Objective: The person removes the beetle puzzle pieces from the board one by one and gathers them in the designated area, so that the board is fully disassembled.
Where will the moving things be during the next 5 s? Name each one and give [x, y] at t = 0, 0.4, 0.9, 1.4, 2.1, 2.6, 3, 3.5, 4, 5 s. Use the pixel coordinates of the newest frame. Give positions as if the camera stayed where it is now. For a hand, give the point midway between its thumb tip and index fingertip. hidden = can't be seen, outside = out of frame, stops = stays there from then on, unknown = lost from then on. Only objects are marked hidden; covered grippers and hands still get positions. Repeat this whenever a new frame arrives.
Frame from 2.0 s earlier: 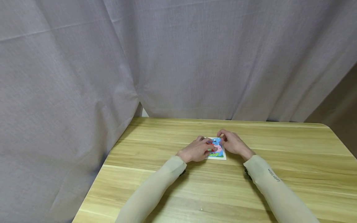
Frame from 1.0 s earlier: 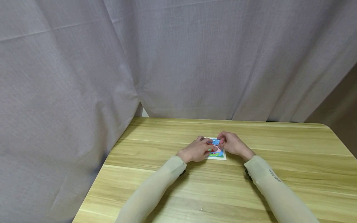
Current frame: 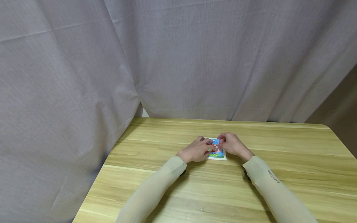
blue sky corner puzzle piece: [216, 142] [217, 142] [221, 141] [228, 142] [242, 143] [252, 144] [255, 144] [258, 144] stops
left hand: [219, 151] [219, 151] [219, 151] [215, 149] [212, 149] [211, 149] unknown
right hand: [224, 143] [224, 143] [227, 141] [234, 143] [248, 144] [257, 144] [261, 144] [264, 144] stops

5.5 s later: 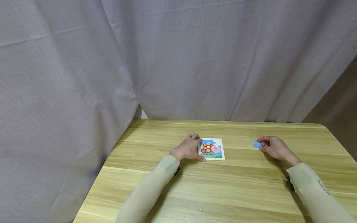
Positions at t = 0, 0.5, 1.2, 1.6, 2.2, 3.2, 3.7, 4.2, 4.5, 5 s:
right hand: [263, 144] [261, 143] [242, 143] [232, 146] [227, 149] [225, 149] [224, 149] [225, 148] [223, 147] [223, 147]

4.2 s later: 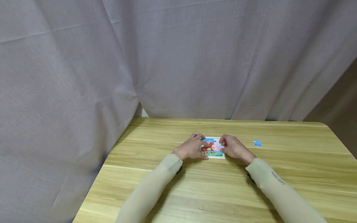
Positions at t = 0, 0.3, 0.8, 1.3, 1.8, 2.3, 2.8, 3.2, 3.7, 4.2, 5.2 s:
pink beetle face puzzle piece: [218, 147] [217, 147] [217, 146] [217, 147] [218, 147] [220, 146] [228, 147] [236, 149] [244, 151] [253, 154] [260, 154]
right hand: [226, 147] [224, 146] [223, 145] [225, 147] [225, 146] [227, 146] [235, 146] [243, 150] [252, 152] [260, 154] [268, 155]

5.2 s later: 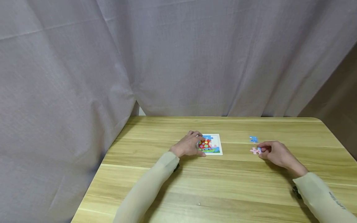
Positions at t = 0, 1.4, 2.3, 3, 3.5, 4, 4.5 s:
blue and green corner puzzle piece: [216, 150] [216, 150] [216, 150] [215, 149] [214, 150] [220, 151] [227, 153]
right hand: [263, 151] [238, 147] [223, 150] [223, 149] [221, 151] [226, 153] [233, 155]

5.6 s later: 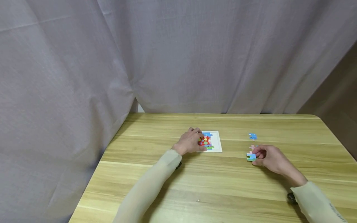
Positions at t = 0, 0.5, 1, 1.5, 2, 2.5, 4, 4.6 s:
blue and green corner puzzle piece: [251, 157] [257, 159] stops
right hand: [257, 158] [263, 160] [265, 161] [265, 161] [262, 157] [242, 148] [218, 135] [217, 134]

